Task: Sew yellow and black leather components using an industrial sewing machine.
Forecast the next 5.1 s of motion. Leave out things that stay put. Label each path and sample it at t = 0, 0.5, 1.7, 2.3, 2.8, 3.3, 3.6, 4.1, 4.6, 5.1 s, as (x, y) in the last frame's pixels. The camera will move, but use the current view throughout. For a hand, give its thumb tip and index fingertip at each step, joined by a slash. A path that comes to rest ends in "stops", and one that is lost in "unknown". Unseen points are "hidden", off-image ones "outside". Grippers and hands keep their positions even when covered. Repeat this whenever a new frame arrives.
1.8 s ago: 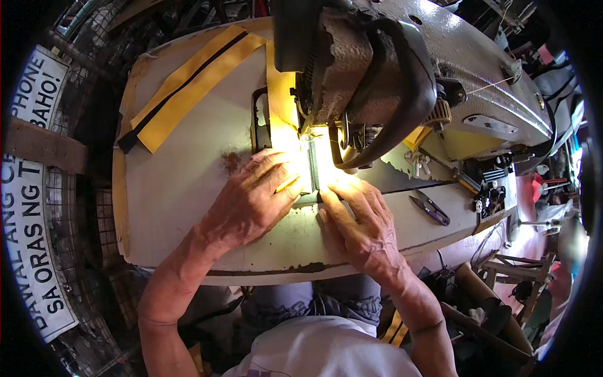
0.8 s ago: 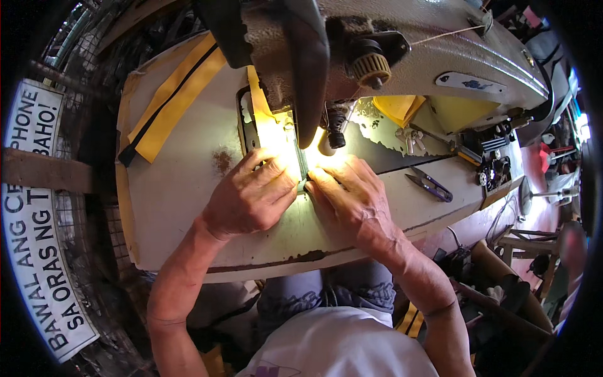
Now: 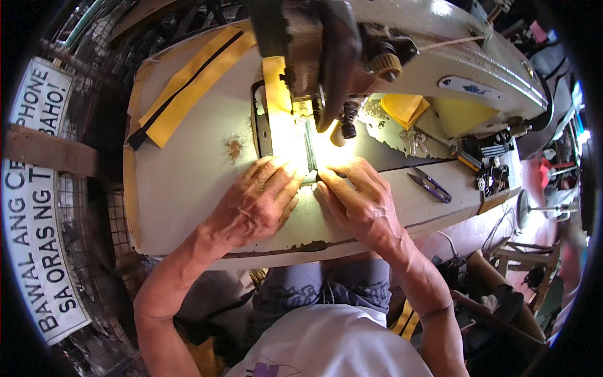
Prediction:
yellow leather panel with black zipper: (298, 115) (298, 110) (297, 113) (296, 109) (295, 105) (287, 71) (287, 66) (287, 66) (280, 68) (276, 54)
left hand: (293, 198)/(297, 176) (295, 200)/(301, 176) (285, 198)/(299, 173) (285, 197)/(298, 173) (295, 196)/(305, 168) (287, 177)/(294, 150) (288, 167)/(295, 139) (288, 162)/(299, 135) (298, 162)/(301, 136) (288, 107)/(292, 94)
right hand: (325, 192)/(325, 176) (323, 193)/(319, 172) (323, 198)/(316, 177) (321, 203)/(314, 179) (320, 203)/(317, 176) (322, 181)/(316, 149) (458, 171)/(468, 140) (548, 65)/(547, 55) (553, 137)/(555, 125) (535, 132)/(538, 120)

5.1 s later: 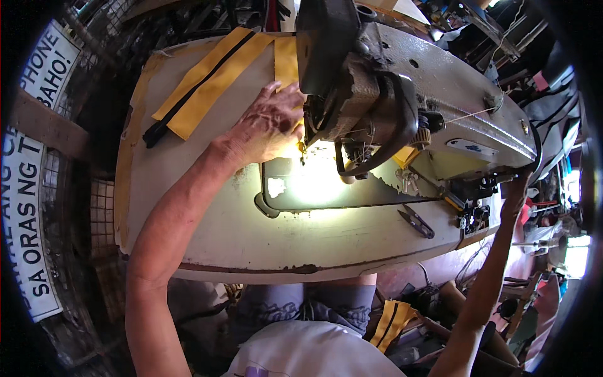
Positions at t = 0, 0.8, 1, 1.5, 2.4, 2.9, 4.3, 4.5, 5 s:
yellow leather panel with black zipper: (293, 75) (241, 111) (232, 116) (239, 118) (230, 155) (233, 150) (205, 147) stops
yellow leather panel with black zipper: (204, 80) (204, 80) (204, 80) (204, 80) (204, 80) (204, 80) hidden (140, 168) (127, 225)
dark thread snips: (416, 221) (416, 221) (416, 221) (416, 221) (416, 221) (416, 221) (403, 236) (271, 227) (160, 193)
left hand: (296, 129)/(301, 117) (285, 167)/(296, 151) (279, 173)/(292, 156) (285, 182)/(297, 162) (289, 184)/(302, 165) (290, 180)/(303, 162) (154, 135)/(148, 105) (143, 163)/(132, 142) (139, 197)/(126, 194)
right hand: (520, 174)/(524, 164) (522, 185)/(530, 174) (539, 140)/(537, 127) (538, 137)/(536, 129) (343, 209)/(341, 191) (307, 202)/(310, 180) (408, 229)/(405, 218) (293, 229)/(281, 208) (175, 193)/(176, 182)

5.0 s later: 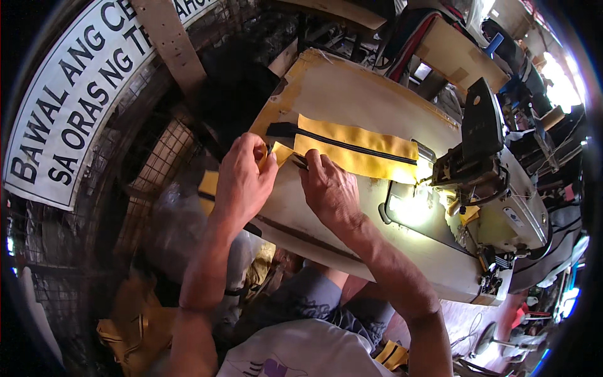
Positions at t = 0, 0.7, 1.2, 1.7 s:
yellow leather panel with black zipper: (247, 174) (280, 224) (293, 234) (373, 249)
dark thread snips: (305, 165) (308, 139) (457, 254) hidden
left hand: (271, 157)/(260, 148) (286, 170)/(282, 151) (290, 178)/(305, 172) (344, 217)/(365, 194)
right hand: (303, 172)/(310, 163) (316, 147)/(320, 138) (448, 255)/(455, 246) (443, 255)/(457, 242)

